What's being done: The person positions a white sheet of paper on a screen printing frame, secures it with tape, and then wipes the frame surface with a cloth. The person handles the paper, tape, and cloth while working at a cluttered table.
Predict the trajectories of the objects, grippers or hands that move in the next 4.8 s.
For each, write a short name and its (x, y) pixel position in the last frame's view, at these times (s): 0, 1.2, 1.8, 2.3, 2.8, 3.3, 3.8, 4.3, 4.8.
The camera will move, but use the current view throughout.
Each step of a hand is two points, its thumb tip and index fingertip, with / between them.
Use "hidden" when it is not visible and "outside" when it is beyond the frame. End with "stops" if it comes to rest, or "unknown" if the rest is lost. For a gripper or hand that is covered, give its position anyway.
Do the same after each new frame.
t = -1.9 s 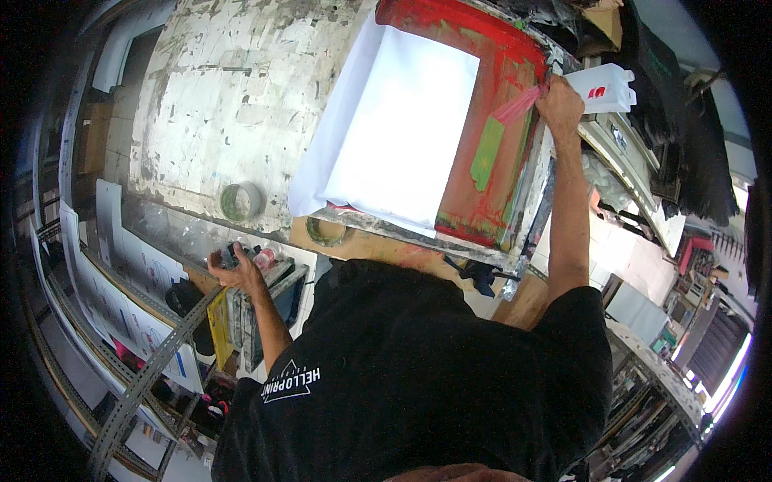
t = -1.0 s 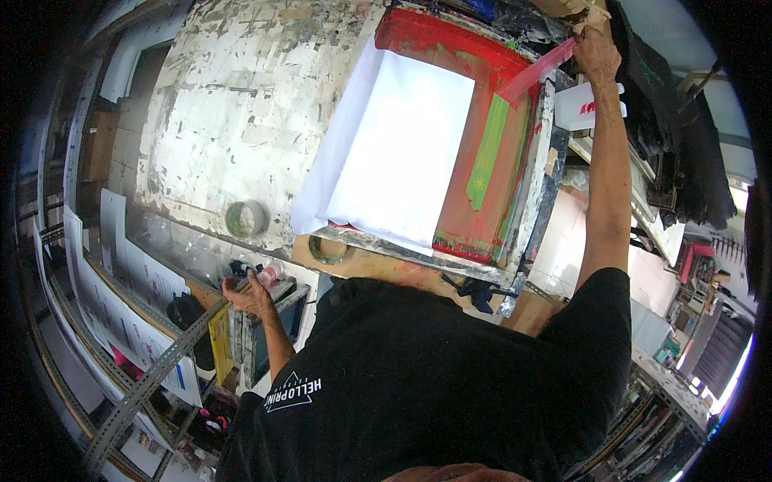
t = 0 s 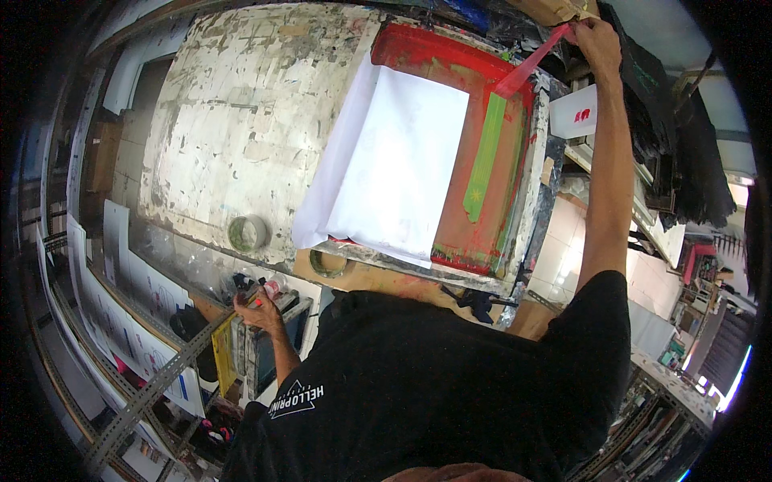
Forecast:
red ink-stained tape strip: (531, 63) (511, 89) (518, 83) (543, 71) (483, 78) (209, 265) (260, 257) (289, 224) (298, 211)
left hand: (259, 287)/(236, 294) (260, 284)/(236, 290) (264, 297)/(244, 304) (277, 290)/(256, 296) (275, 319)/(250, 324) (278, 319)/(261, 319) (307, 319)/(295, 319) (331, 301)/(323, 301) (335, 297)/(326, 299)
right hand: (576, 21)/(584, 22) (504, 102)/(506, 95) (524, 88)/(533, 84) (556, 74)/(564, 68) (498, 88)/(502, 76) (219, 276)/(215, 267) (265, 259)/(263, 252) (289, 230)/(291, 223) (304, 227)/(303, 222)

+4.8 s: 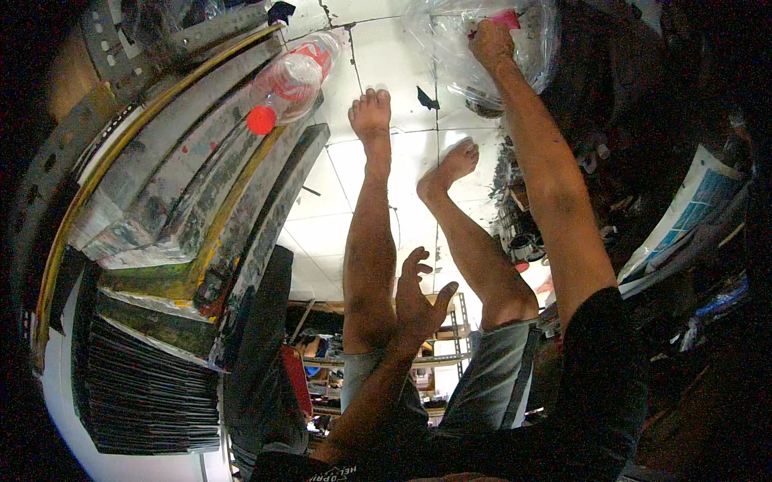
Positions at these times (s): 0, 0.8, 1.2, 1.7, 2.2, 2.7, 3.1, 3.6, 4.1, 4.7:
red ink-stained tape strip: (503, 20) (488, 27) (484, 27) (483, 29) (485, 30) (490, 24) (490, 25) (487, 25) (494, 28) (494, 22)
right hand: (471, 38)/(478, 32) (484, 28)/(492, 16) (478, 34)/(489, 26) (483, 15)/(498, 23) (501, 17)/(509, 14) (504, 10)/(516, 7) (496, 18)/(509, 19) (490, 18)/(497, 20) (508, 19)/(510, 25) (520, 5)/(520, 13)

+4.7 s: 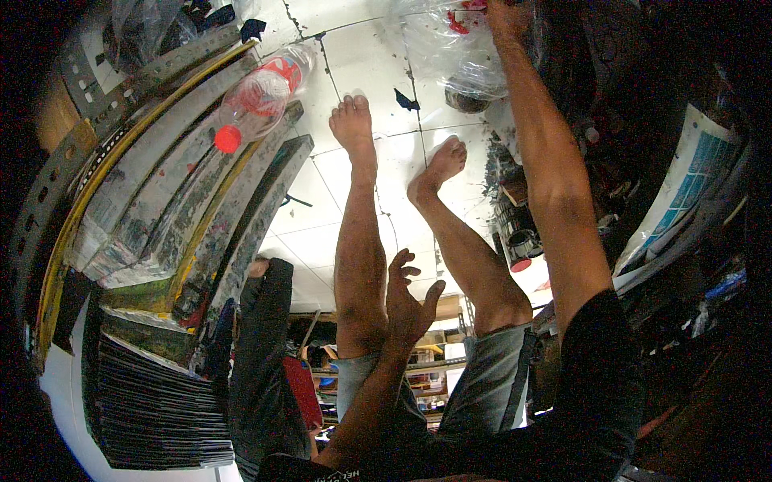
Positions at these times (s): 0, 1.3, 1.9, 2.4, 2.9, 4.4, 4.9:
red ink-stained tape strip: (466, 17) (468, 15) (475, 15) (485, 11) (485, 11) hidden hidden
dark blue cloth: hidden hidden hidden hidden (563, 475) (560, 446) outside
left hand: (441, 284)/(407, 251) (441, 283)/(406, 252) (439, 281)/(403, 248) (382, 285)/(369, 237) outside (602, 477)/(623, 474) (603, 475)/(601, 465)
right hand: outside/(493, 4) (505, 6)/(504, 3) (516, 14)/(506, 7) (404, 238)/(390, 219) outside (555, 414)/(561, 411) (572, 476)/(591, 472)

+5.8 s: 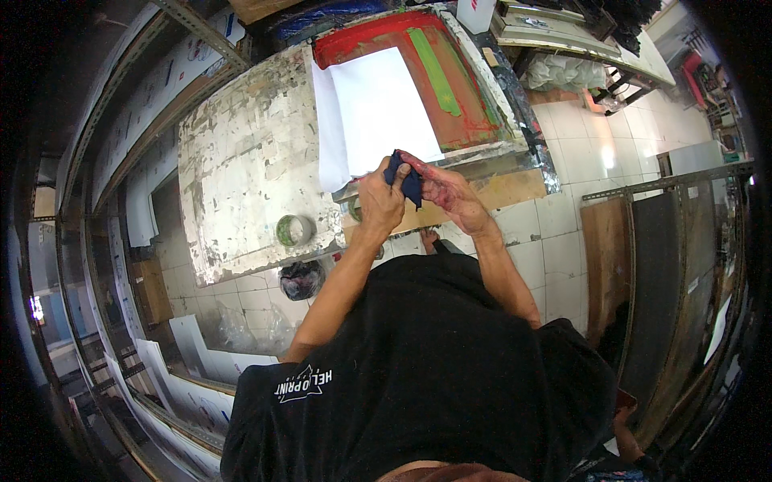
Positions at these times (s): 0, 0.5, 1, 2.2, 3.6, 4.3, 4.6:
dark blue cloth: (407, 180) (410, 197) (486, 162) hidden hidden hidden hidden
stack of small cardboard pieces: hidden hidden hidden (240, 88) (248, 90) (228, 163) (234, 214)
left hand: (409, 164)/(399, 167) (414, 180)/(400, 179) (421, 189)/(414, 161) (254, 229)/(244, 234) (259, 238)/(252, 240) (241, 169)/(244, 162) (244, 212)/(240, 212)
right hand: (449, 200)/(410, 164) (426, 200)/(422, 172) (495, 169)/(505, 151) (366, 83)/(367, 71) (264, 87)/(273, 88) (269, 164)/(276, 163) (276, 81)/(275, 68)

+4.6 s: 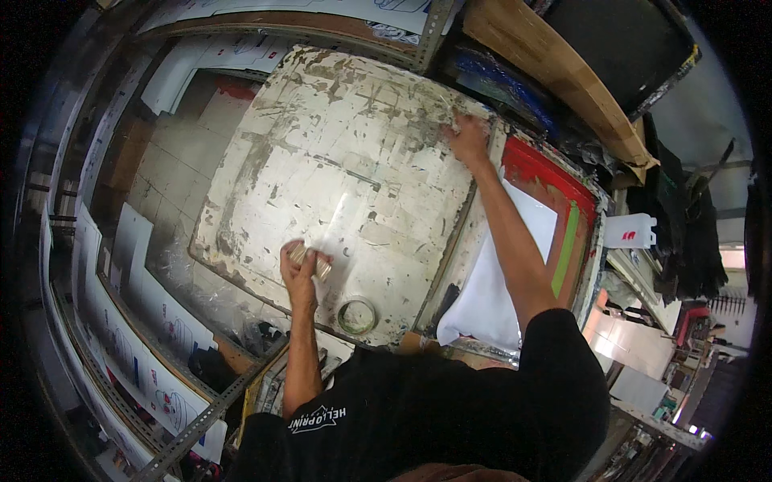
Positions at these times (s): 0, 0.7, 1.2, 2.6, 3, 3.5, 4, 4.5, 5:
screen printing frame with white paper: (543, 249) (543, 249) (543, 249) (543, 249) (543, 249) (543, 249) (543, 249) (528, 264) (557, 266)
stack of small cardboard pieces: (311, 260) (280, 314) (355, 316) (324, 401) (326, 395) (324, 405) (325, 365) (412, 334) (431, 343)
left hand: (314, 250)/(306, 240) (274, 297)/(280, 298) (365, 302)/(359, 298) (323, 387)/(323, 393) (329, 382)/(328, 388) (326, 388)/(326, 393) (333, 355)/(331, 355) (414, 327)/(409, 318) (434, 322)/(421, 319)
right hand: (442, 125)/(452, 110) (447, 134)/(445, 134) (558, 248)/(557, 235) (416, 115)/(419, 111) (413, 108)/(418, 100) (433, 106)/(433, 105) (500, 167)/(490, 152) (562, 370)/(560, 367) (524, 374)/(521, 367)

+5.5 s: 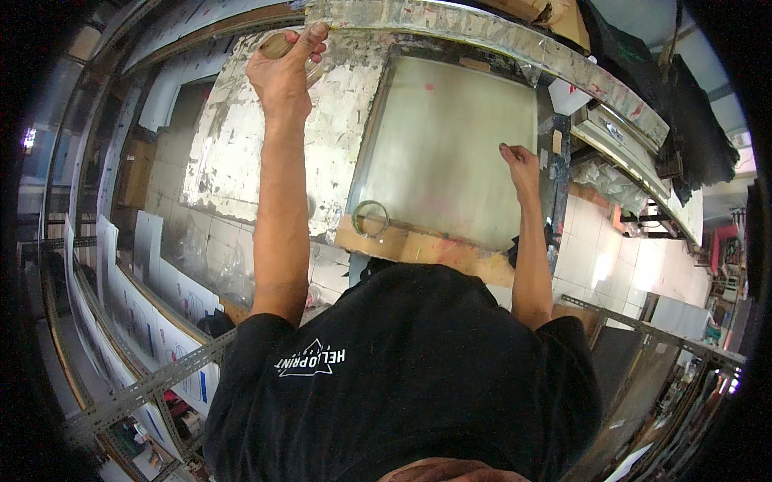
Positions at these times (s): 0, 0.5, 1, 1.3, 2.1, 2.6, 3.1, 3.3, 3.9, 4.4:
screen printing frame with white paper: (495, 34) (483, 26) (470, 23) (470, 24) (486, 31) (490, 32) (493, 34) (495, 39) stops
stack of small cardboard pieces: (285, 49) (283, 34) (288, 24) (287, 26) (286, 44) (292, 42) (290, 44) (289, 48) (290, 46) (286, 52)
short cardboard strip: (557, 141) (557, 141) (557, 141) (557, 141) (557, 141) (559, 149) (508, 179) (458, 220) (467, 207) (467, 207)
left hand: (318, 28)/(297, 39) (308, 11)/(299, 18) (312, 2)/(297, 13) (316, 2)/(302, 14) (300, 11)/(302, 19) (302, 11)/(302, 18) (299, 10)/(300, 16) (298, 14)/(296, 20) (295, 12)/(296, 19) (289, 18)/(294, 25)
right hand: (506, 147)/(503, 151) (483, 75)/(495, 67) (484, 59)/(492, 56) (482, 72)/(484, 72) (512, 148)/(516, 146) (560, 147)/(566, 144) (511, 192)/(513, 188) (447, 234)/(453, 225) (562, 150)/(571, 146) (556, 154)/(559, 150)

